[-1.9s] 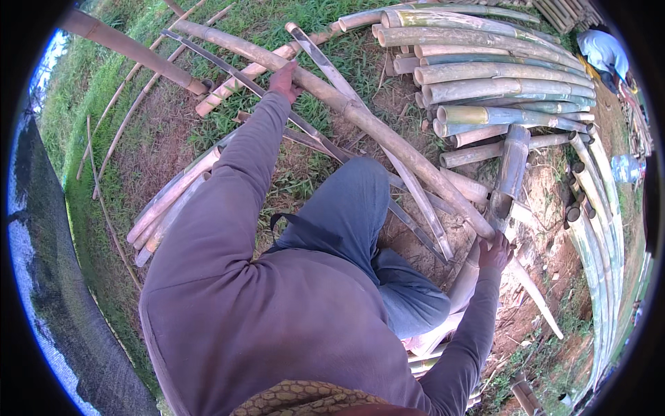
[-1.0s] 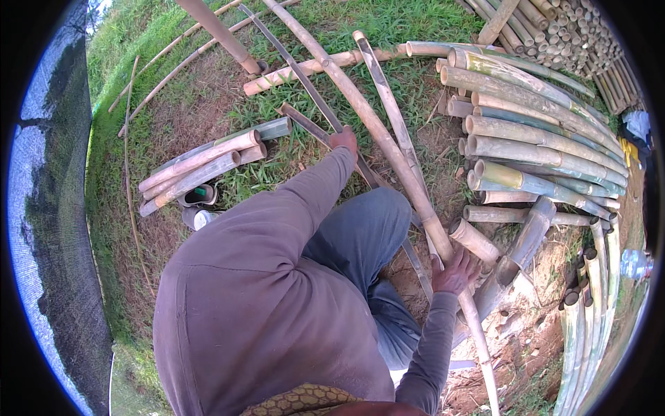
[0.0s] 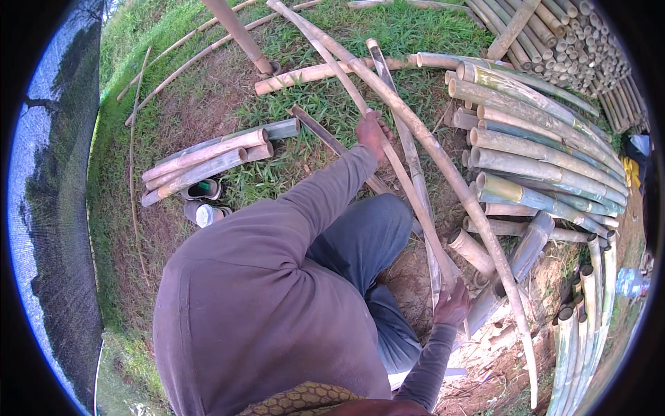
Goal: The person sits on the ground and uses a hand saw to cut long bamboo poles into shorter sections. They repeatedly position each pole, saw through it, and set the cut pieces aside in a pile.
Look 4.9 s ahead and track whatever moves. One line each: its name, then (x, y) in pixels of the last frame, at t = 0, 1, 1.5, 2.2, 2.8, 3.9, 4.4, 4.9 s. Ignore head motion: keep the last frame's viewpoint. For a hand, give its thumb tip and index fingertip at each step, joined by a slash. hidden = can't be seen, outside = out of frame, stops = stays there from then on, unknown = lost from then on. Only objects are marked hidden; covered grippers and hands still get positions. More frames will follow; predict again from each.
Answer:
long bamboo pole: (428, 140) (428, 140) (428, 140) (449, 181) (457, 187) stops
thin split bamboo strip: (374, 127) (377, 119) (453, 146) (475, 172) (468, 182) (445, 158) (440, 154) (437, 150)
hand saw with orange handle: hidden hidden hidden hidden (412, 368) (436, 384) (434, 333) (435, 319)
left hand: (366, 111)/(379, 114) (355, 78)/(365, 81) (402, 103)/(396, 93) (462, 199)/(476, 199) (461, 191)/(471, 192) stops
right hand: (441, 284)/(460, 276) (449, 255)/(463, 248) (476, 236)/(489, 231) (478, 260)/(498, 260) (363, 372)/(358, 382) (375, 390)/(383, 396) (391, 360)/(411, 362) (397, 348)/(417, 349)

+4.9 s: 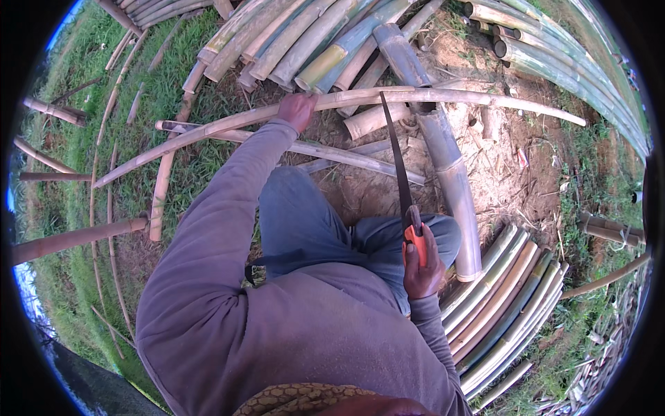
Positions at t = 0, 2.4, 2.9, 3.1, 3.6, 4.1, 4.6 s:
long bamboo pole: (312, 103) (347, 105) (352, 104) stops
thin split bamboo strip: (249, 118) (260, 157) stops
hand saw with orange handle: (404, 192) (480, 165) (471, 142) (471, 142) (469, 140) (470, 142) (468, 135)
left hand: (309, 105)/(314, 97) (405, 108)/(405, 93) (436, 97)/(430, 84) (443, 98)/(433, 88) stops
right hand: (413, 245)/(426, 225) (481, 216)/(496, 206) (480, 190)/(492, 179) (480, 190)/(491, 180) (479, 188)/(490, 177) (482, 188)/(489, 175) (480, 181)/(486, 169)

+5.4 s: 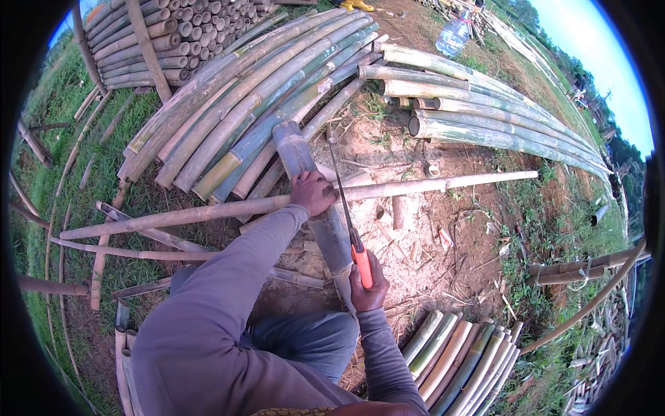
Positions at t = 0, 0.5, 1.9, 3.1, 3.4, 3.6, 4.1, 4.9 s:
long bamboo pole: (265, 205) (276, 204) (240, 210) (240, 211) (240, 209) (236, 211) (236, 211) (225, 212)
hand saw with orange handle: (350, 224) (348, 215) (349, 224) (346, 209) (347, 205) (357, 247) (353, 226) (353, 224)
left hand: (335, 197)/(329, 187) (287, 213)/(283, 194) (282, 209)/(284, 201) (289, 211)/(289, 193) (291, 205)/(292, 197) (288, 206)/(291, 201) (289, 205)/(292, 198) (293, 216)/(293, 208)
right hand: (355, 269)/(368, 250) (356, 258)/(368, 245) (363, 260)/(371, 246) (358, 245)/(368, 238) (361, 235)/(365, 236) (371, 293)/(374, 293) (367, 264)/(370, 263) (369, 268)/(371, 270)

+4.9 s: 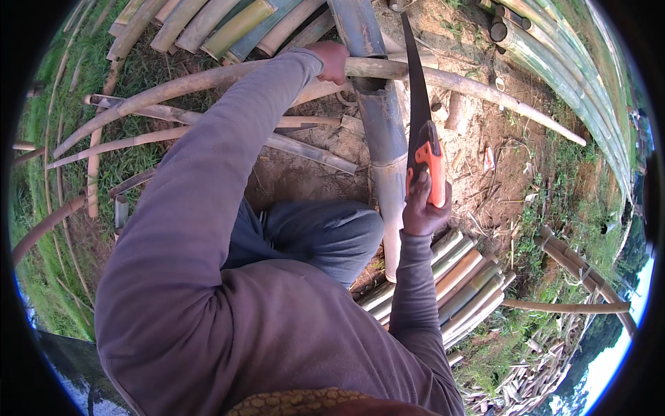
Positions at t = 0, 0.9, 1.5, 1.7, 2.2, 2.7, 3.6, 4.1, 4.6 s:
long bamboo pole: (244, 71) (263, 68) (254, 70) (253, 68) (239, 70) (226, 75) (240, 73) (226, 76) (222, 77)
hand saw with orange handle: (421, 114) (419, 83) (421, 130) (420, 78) (419, 70) (419, 83) (423, 142) (422, 145) (418, 135)
left hand: (335, 81)/(335, 72) (338, 75)/(338, 55) (337, 72)/(336, 65) (337, 69)/(336, 60) (339, 76)/(331, 69) (339, 80)/(336, 69) (334, 77)/(336, 62) (334, 79)/(335, 63) (332, 81)/(332, 71)
right hand: (427, 175)/(426, 177) (425, 131)/(428, 131) (430, 188)/(431, 186) (429, 129)/(430, 131) (431, 120)/(430, 124) (429, 132)/(429, 135) (429, 196)/(427, 197) (427, 203)/(427, 198) (422, 191)/(422, 191)

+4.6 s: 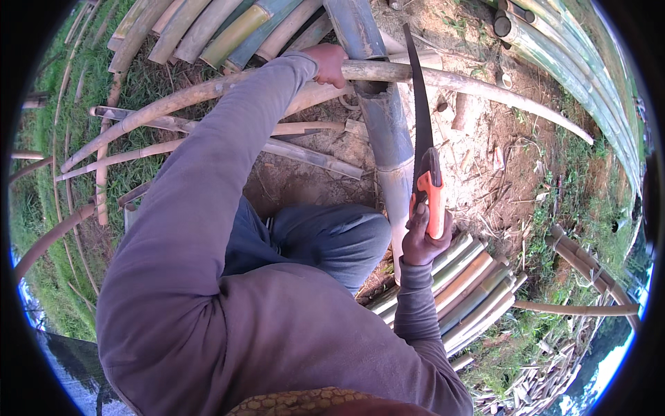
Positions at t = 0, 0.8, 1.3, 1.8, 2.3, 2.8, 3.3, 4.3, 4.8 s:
long bamboo pole: (223, 85) (202, 93) (198, 99) (173, 153) (203, 192) (236, 175) (347, 83) (354, 40) outside
hand saw with orange handle: (424, 137) (415, 93) (464, 167) (458, 172) stops
left hand: (334, 85)/(334, 74) (336, 84)/(335, 76) (337, 85)/(340, 68) (346, 180)/(350, 129) (134, 148)/(134, 165) (166, 144)/(169, 138) (368, 97)/(319, 76) (288, 208)/(279, 166) (196, 90)/(176, 78)
right hand: (427, 197)/(428, 197) (420, 132)/(423, 136) (424, 205)/(449, 202) (383, 184)/(395, 162) (393, 262)/(400, 259) (440, 300)/(462, 300) (400, 335)/(422, 333) (298, 180)/(285, 176) (257, 140)/(270, 127)

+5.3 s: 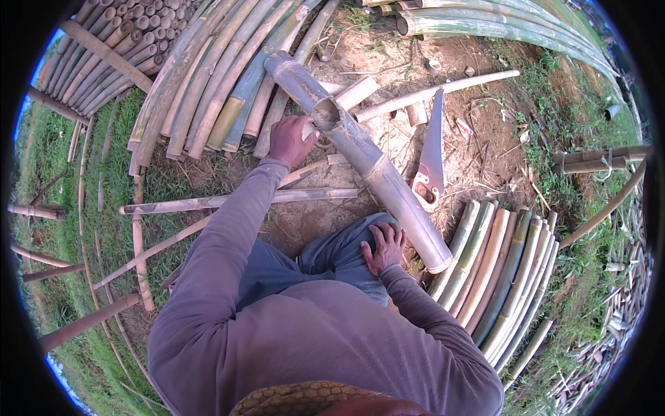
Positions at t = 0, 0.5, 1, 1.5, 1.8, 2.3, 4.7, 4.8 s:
shorter bamboo piece: (436, 90) (440, 84) (432, 84) (383, 183) (406, 176) hidden hidden hidden
left hand: (313, 136)/(309, 118) (360, 120)/(357, 106) (339, 126)/(334, 107) (217, 274)/(217, 248) (186, 241)/(177, 227) unknown
right hand: (362, 246)/(372, 227) (359, 251)/(367, 232) (359, 244)/(368, 226) (359, 161)/(343, 163) (317, 193)/(316, 185) (518, 403)/(519, 404) unknown

